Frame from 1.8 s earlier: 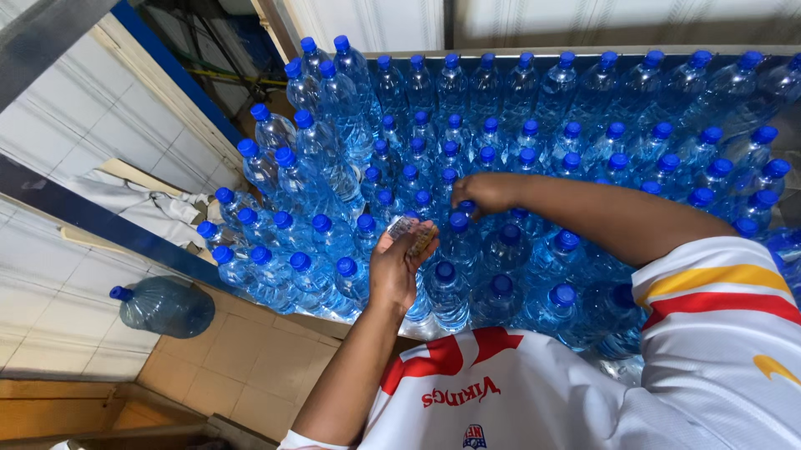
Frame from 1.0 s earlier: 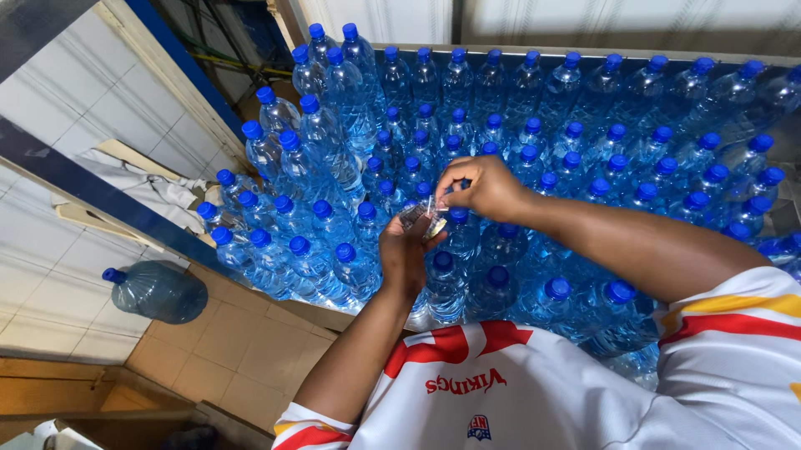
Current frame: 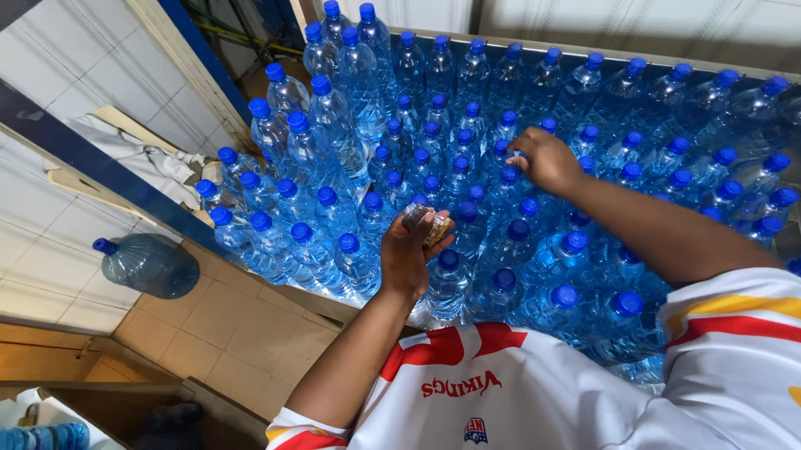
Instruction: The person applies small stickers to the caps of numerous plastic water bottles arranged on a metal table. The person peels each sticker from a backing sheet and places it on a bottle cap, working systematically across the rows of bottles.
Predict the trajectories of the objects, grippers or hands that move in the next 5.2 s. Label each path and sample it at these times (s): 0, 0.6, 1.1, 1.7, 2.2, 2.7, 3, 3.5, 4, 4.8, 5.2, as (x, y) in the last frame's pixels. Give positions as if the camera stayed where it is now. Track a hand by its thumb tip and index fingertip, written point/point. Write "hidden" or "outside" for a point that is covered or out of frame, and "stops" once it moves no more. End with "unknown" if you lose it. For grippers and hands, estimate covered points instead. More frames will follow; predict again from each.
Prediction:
stack of clear plastic cap seals: (425, 222) (434, 220) (433, 221) (415, 226) (407, 226) (389, 226) (371, 231) (367, 230) (374, 235) stops
clear plastic cap seal: hidden hidden (447, 208) (505, 140) (498, 142) hidden hidden hidden (504, 135) (505, 147) (498, 136)
left hand: (429, 215)/(432, 211) (435, 216)/(439, 208) (440, 218)/(435, 213) (422, 218)/(418, 217) (411, 219)/(409, 218) (393, 220)/(389, 218) (374, 224)/(369, 223) (370, 223)/(366, 222) (377, 226)/(373, 226) (376, 230)/(371, 229) (382, 224)/(375, 224)
right hand: (509, 162)/(510, 151) (475, 173)/(474, 165) (453, 204)/(450, 200) (504, 146)/(503, 142) (503, 141)/(502, 145) (460, 146)/(460, 149) (447, 171)/(455, 167) (499, 119)/(494, 129) (506, 136)/(499, 138) (505, 158)/(502, 142) (493, 144)/(500, 122)

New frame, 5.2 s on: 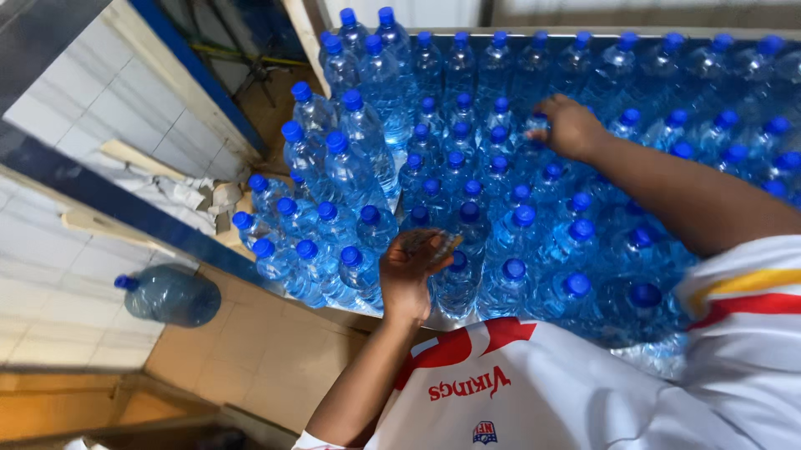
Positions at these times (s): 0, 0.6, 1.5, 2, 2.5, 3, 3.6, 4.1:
stack of clear plastic cap seals: (432, 244) (586, 296) (631, 291) (479, 254) (474, 251) (481, 249) (572, 245) (593, 251)
clear plastic cap seal: hidden hidden hidden hidden hidden hidden (595, 233) (644, 237)
left hand: (439, 236)/(431, 235) (608, 310)/(604, 295) (648, 296)/(637, 275) (480, 255)/(475, 247) (479, 252)/(471, 242) (485, 251)/(480, 239) (586, 239)/(570, 236) (601, 247)/(589, 243)
right hand: (532, 137)/(536, 113) (619, 321)/(626, 310) (745, 266)/(704, 250) (555, 98)/(546, 104) (554, 90)/(550, 94) (530, 121)/(532, 97) (596, 227)/(592, 221) (672, 219)/(642, 221)

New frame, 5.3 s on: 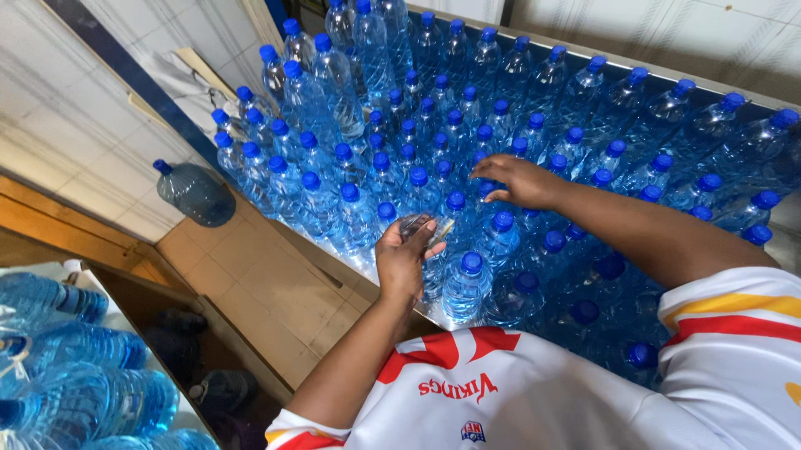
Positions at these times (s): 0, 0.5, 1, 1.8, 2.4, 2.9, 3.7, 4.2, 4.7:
stack of clear plastic cap seals: (425, 229) (430, 233) (434, 234) (438, 246) (439, 247) (435, 232) (427, 234) (425, 236) (420, 237)
clear plastic cap seal: hidden hidden (451, 229) (525, 170) (520, 180) hidden hidden hidden hidden
clear plastic cap seal: hidden hidden hidden hidden hidden (447, 222) (440, 225) (535, 134) (521, 146)
left hand: (432, 222)/(426, 221) (439, 223)/(433, 224) (447, 233)/(440, 227) (446, 239)/(441, 232) (446, 242)/(443, 236) (440, 229)/(440, 223) (438, 229)/(435, 225) (430, 230)/(428, 224) (427, 231)/(423, 226)
right hand: (484, 202)/(473, 177) (464, 199)/(453, 184) (457, 228)/(455, 224) (528, 170)/(524, 166) (518, 192)/(512, 177) (458, 220)/(452, 209) (452, 229)/(447, 227) (534, 135)/(532, 131) (514, 131)/(524, 126)

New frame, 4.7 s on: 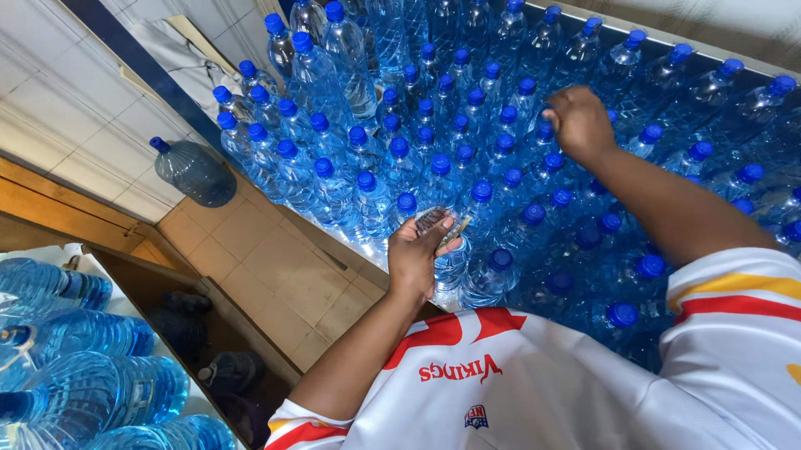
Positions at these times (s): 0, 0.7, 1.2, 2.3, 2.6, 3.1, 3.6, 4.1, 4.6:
stack of clear plastic cap seals: (442, 225) (451, 225) (456, 223) (452, 232) (455, 236) (460, 239) (455, 239) (455, 242) (554, 309)
clear plastic cap seal: hidden (467, 215) (473, 214) (571, 103) (564, 102) (571, 100) hidden hidden hidden
left hand: (449, 219)/(445, 213) (466, 222)/(463, 216) (470, 225)/(466, 217) (462, 228)/(463, 218) (466, 232)/(467, 223) (472, 237)/(473, 228) (467, 236)/(468, 228) (466, 239)/(466, 229) (568, 332)/(578, 319)
right hand: (540, 111)/(549, 105) (469, 221)/(467, 211) (478, 215)/(473, 205) (575, 96)/(566, 100) (562, 93)/(571, 88) (571, 99)/(574, 82) (575, 96)/(574, 96) (561, 120)/(563, 86) (567, 346)/(583, 326)

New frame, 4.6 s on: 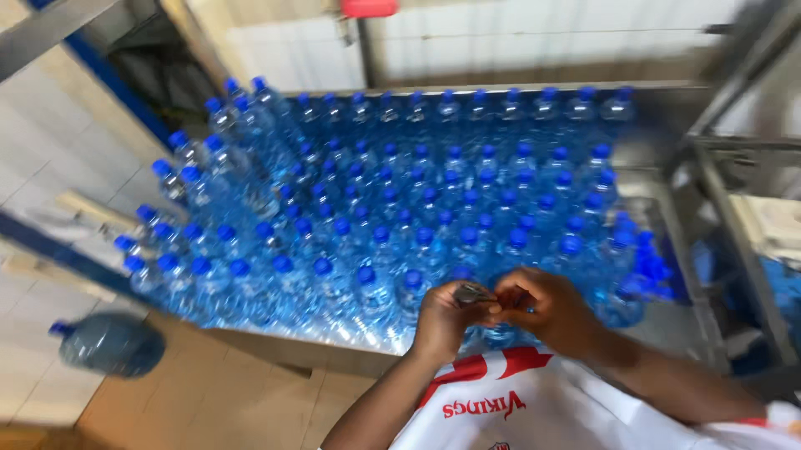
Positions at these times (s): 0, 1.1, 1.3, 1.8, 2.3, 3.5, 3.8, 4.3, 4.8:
stack of clear plastic cap seals: (473, 295) (543, 300) (638, 334) (514, 308) (478, 303) (490, 301) (496, 303) (490, 303) (497, 293)
clear plastic cap seal: hidden (596, 206) (492, 195) (438, 212) hidden hidden hidden hidden hidden
left hand: (492, 308)/(493, 294) (570, 305)/(563, 293) (631, 334)/(655, 327) (527, 301)/(516, 295) (480, 295)/(474, 287) (501, 290)/(488, 286) (505, 295)/(496, 290) (493, 293)/(487, 288) (506, 283)/(498, 278)
right hand: (492, 317)/(497, 297) (615, 203)/(618, 223) (495, 201)/(488, 192) (438, 217)/(435, 206) (456, 201)/(436, 187) (453, 166)/(450, 164) (443, 170)/(444, 167) (460, 188)/(444, 173) (507, 275)/(502, 271)

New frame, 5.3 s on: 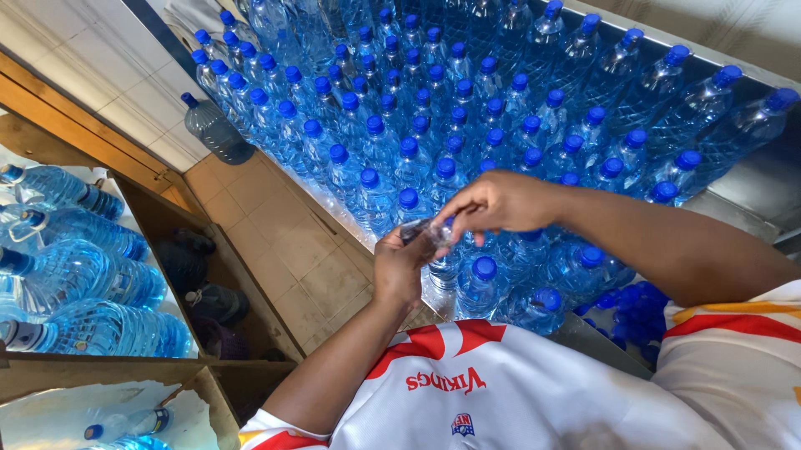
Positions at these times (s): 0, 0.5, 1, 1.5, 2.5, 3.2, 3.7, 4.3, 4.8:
stack of clear plastic cap seals: (421, 233) (423, 237) (417, 234) (437, 232) (432, 236) (430, 228) (432, 229) (441, 238) (437, 245)
clear plastic cap seal: (439, 233) (487, 166) hidden hidden hidden hidden hidden hidden hidden
clear plastic cap seal: hidden hidden hidden (455, 225) (491, 127) hidden hidden hidden hidden
clear plastic cap seal: hidden hidden hidden hidden hidden hidden (448, 217) (521, 72) (526, 79)
left hand: (437, 230)/(433, 224) (432, 229)/(429, 225) (425, 228)/(423, 223) (459, 230)/(455, 222) (434, 232)/(443, 221) (442, 220)/(436, 214) (443, 224)/(438, 222) (453, 232)/(452, 225) (448, 240)/(448, 235)
right hand: (461, 229)/(442, 223) (488, 170)/(483, 163) (496, 190)/(473, 170) (457, 229)/(460, 224) (488, 133)/(487, 125) (470, 188)/(464, 177) (456, 212)/(455, 206) (532, 64)/(527, 57) (525, 75)/(526, 66)

